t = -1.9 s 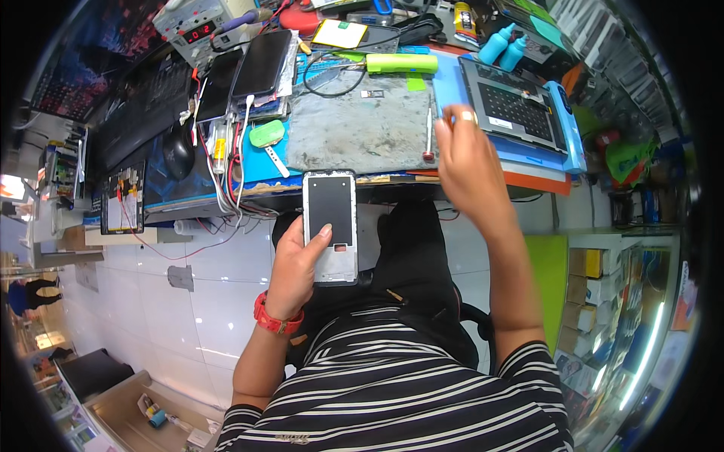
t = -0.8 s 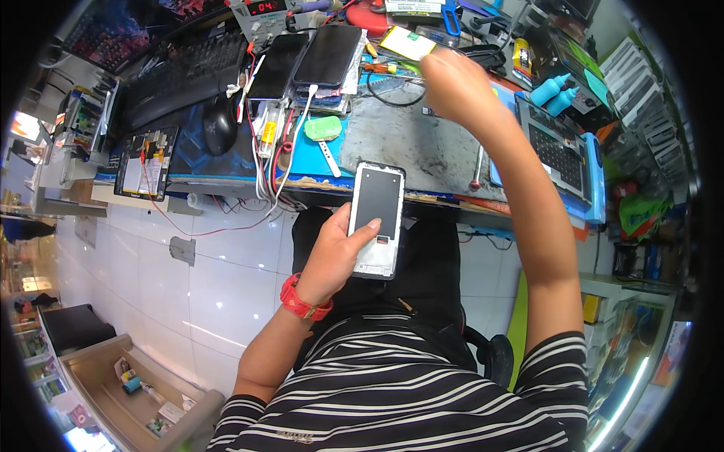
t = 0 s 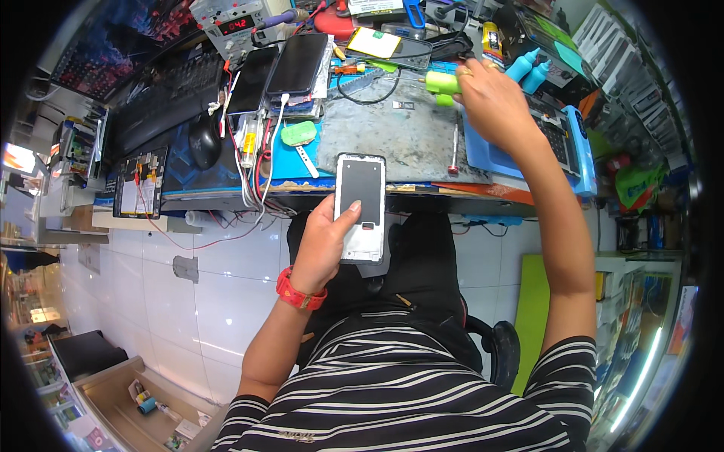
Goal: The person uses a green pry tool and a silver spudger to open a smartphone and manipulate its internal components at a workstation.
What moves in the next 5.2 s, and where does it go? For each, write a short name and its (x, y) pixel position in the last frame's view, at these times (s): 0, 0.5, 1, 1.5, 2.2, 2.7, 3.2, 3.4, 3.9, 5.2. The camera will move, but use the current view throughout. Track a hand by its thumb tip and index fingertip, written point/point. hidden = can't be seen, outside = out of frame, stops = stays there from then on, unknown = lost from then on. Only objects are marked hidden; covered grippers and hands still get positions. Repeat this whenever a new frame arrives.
green-handled tool with metal rod: (450, 85) (456, 240) (431, 271) (432, 271) (412, 277) (407, 269) (407, 255) (405, 255) (398, 268) (406, 242)
left hand: (359, 203)/(366, 197) (360, 202)/(366, 200) (361, 202)/(357, 204) (367, 205)/(361, 204) (364, 197)/(359, 201) (367, 199)/(360, 202) (366, 201)/(358, 199) (364, 200)/(359, 197) (370, 202)/(363, 198) (364, 212)/(360, 210)
right hand: (462, 95)/(462, 76) (451, 256)/(451, 223) (418, 283)/(430, 262) (418, 282)/(434, 261) (396, 283)/(412, 275) (390, 273)/(405, 268) (389, 259)/(405, 254) (387, 260)/(403, 256) (383, 271)/(392, 270) (388, 244)/(402, 244)

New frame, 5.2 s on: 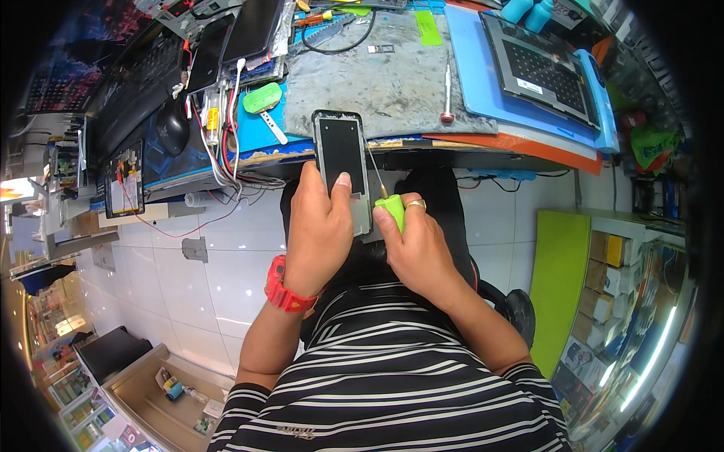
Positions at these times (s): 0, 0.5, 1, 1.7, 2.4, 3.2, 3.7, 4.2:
smartphone frame with black panel: (343, 173) (342, 172) (333, 172) (330, 174) (328, 175) (330, 174) (340, 174) (341, 175)
green-handled tool with metal rod: (391, 210) (400, 211) (408, 218) (404, 219) (409, 188) (401, 211) (390, 219) (381, 212)
left hand: (344, 176)/(340, 174) (342, 174)/(336, 176) (331, 171)/(335, 164) (331, 174)/(333, 164) (325, 172)/(331, 166) (330, 171)/(334, 162) (343, 179)/(338, 179) (345, 182)/(336, 183)
right hand: (378, 210)/(397, 208) (386, 211)/(405, 206) (396, 222)/(416, 212) (391, 222)/(413, 213) (394, 192)/(418, 181) (390, 215)/(408, 206) (379, 218)/(397, 219) (369, 212)/(384, 213)

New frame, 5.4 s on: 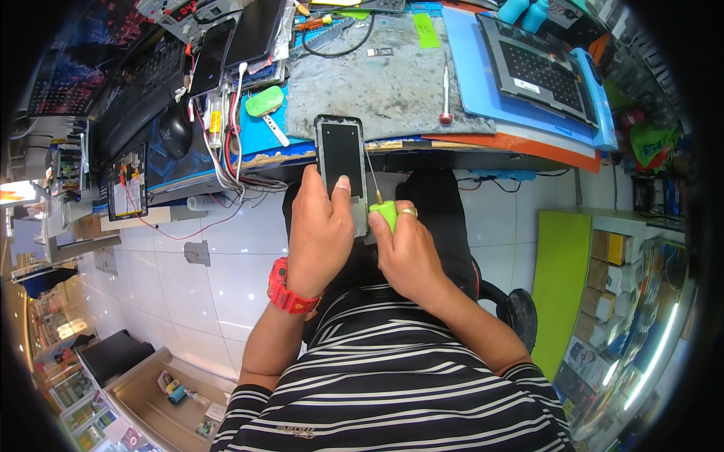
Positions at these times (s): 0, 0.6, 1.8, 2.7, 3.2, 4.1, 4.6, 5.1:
smartphone frame with black panel: hidden (342, 176) (338, 161) (338, 126) stops
green-handled tool with metal rod: (385, 216) (377, 259) (390, 267) (391, 257) (417, 234) (416, 220) (420, 194) (420, 190)
right hand: (372, 215)/(389, 215) (366, 250)/(374, 250) (380, 256)/(388, 259) (381, 264)/(400, 243) (406, 246)/(421, 222) (406, 231)/(420, 209) (410, 203)/(425, 185) (411, 198)/(428, 179)

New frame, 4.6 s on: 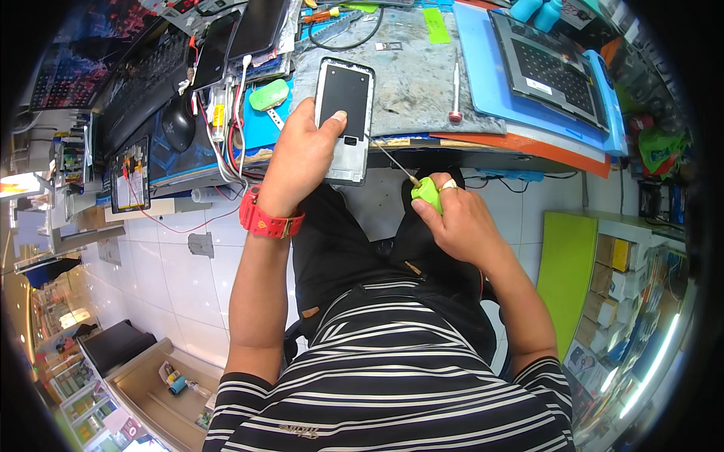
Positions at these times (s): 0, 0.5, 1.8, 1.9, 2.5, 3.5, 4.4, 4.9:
smartphone frame with black panel: (344, 121) (343, 120) (343, 125) (343, 126) (341, 122) (342, 79) (337, 84) (338, 84)
green-handled tool with metal rod: (427, 193) (426, 188) (406, 191) (403, 190) (405, 167) (424, 202) stops
left hand: (343, 114)/(338, 116) (343, 115)/(338, 116) (344, 120)/(340, 120) (345, 121)/(341, 121) (341, 114)/(340, 114) (354, 73)/(341, 68) (345, 76)/(336, 70) (346, 79)/(338, 71)
right hand: (415, 202)/(432, 184) (417, 197)/(434, 177) (394, 190)/(416, 188) (392, 189)/(413, 189) (392, 168)/(413, 171) (411, 208)/(429, 192) (413, 206)/(430, 195) (416, 201)/(434, 192)

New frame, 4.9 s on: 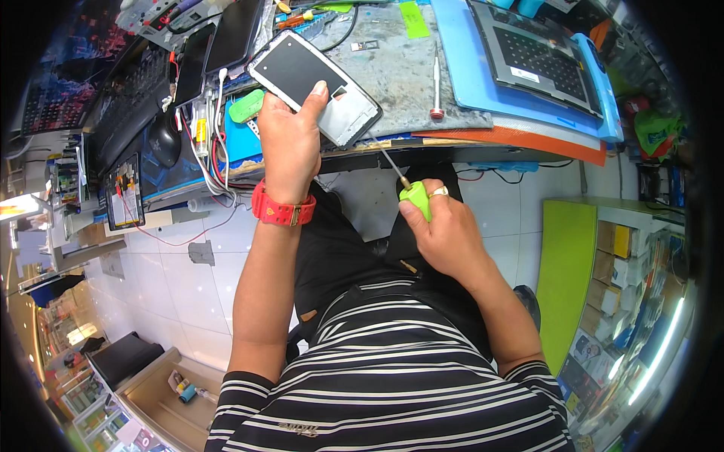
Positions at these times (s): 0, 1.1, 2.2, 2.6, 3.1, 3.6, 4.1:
smartphone frame with black panel: (316, 89) (301, 99) (279, 116) (250, 129) (233, 152) (264, 125) (323, 101)
green-handled tool with metal rod: (415, 199) (407, 217) (400, 242) (416, 203) (403, 217) (433, 232) (415, 213)
left hand: (323, 84)/(315, 76) (310, 94)/(298, 85) (286, 111)/(276, 108) (253, 122)/(242, 116) (222, 147)/(218, 139) (272, 120)/(259, 109) (334, 95)/(326, 87)
right hand: (403, 203)/(422, 191) (394, 221)/(411, 206) (386, 250)/(400, 232) (403, 206)/(421, 192) (392, 231)/(410, 207) (418, 247)/(436, 220) (400, 220)/(418, 203)

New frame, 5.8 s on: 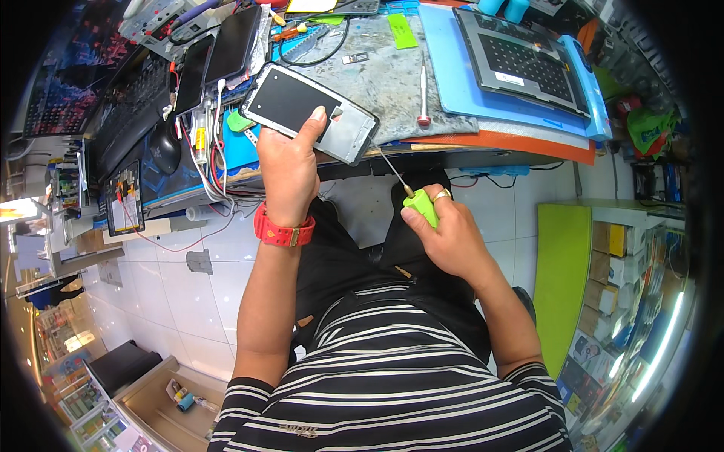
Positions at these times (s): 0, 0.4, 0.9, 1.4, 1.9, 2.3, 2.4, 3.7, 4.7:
green-handled tool with metal rod: (421, 207) (421, 210) (424, 201) (424, 206) (426, 198) (423, 205) (428, 197) (424, 192) (423, 190)
right hand: (404, 212)/(422, 201) (405, 213)/(423, 201) (408, 206)/(426, 195) (408, 210)/(427, 197) (409, 202)/(429, 192) (407, 210)/(427, 200) (411, 201)/(431, 192) (408, 193)/(429, 188) (407, 190)/(427, 188)

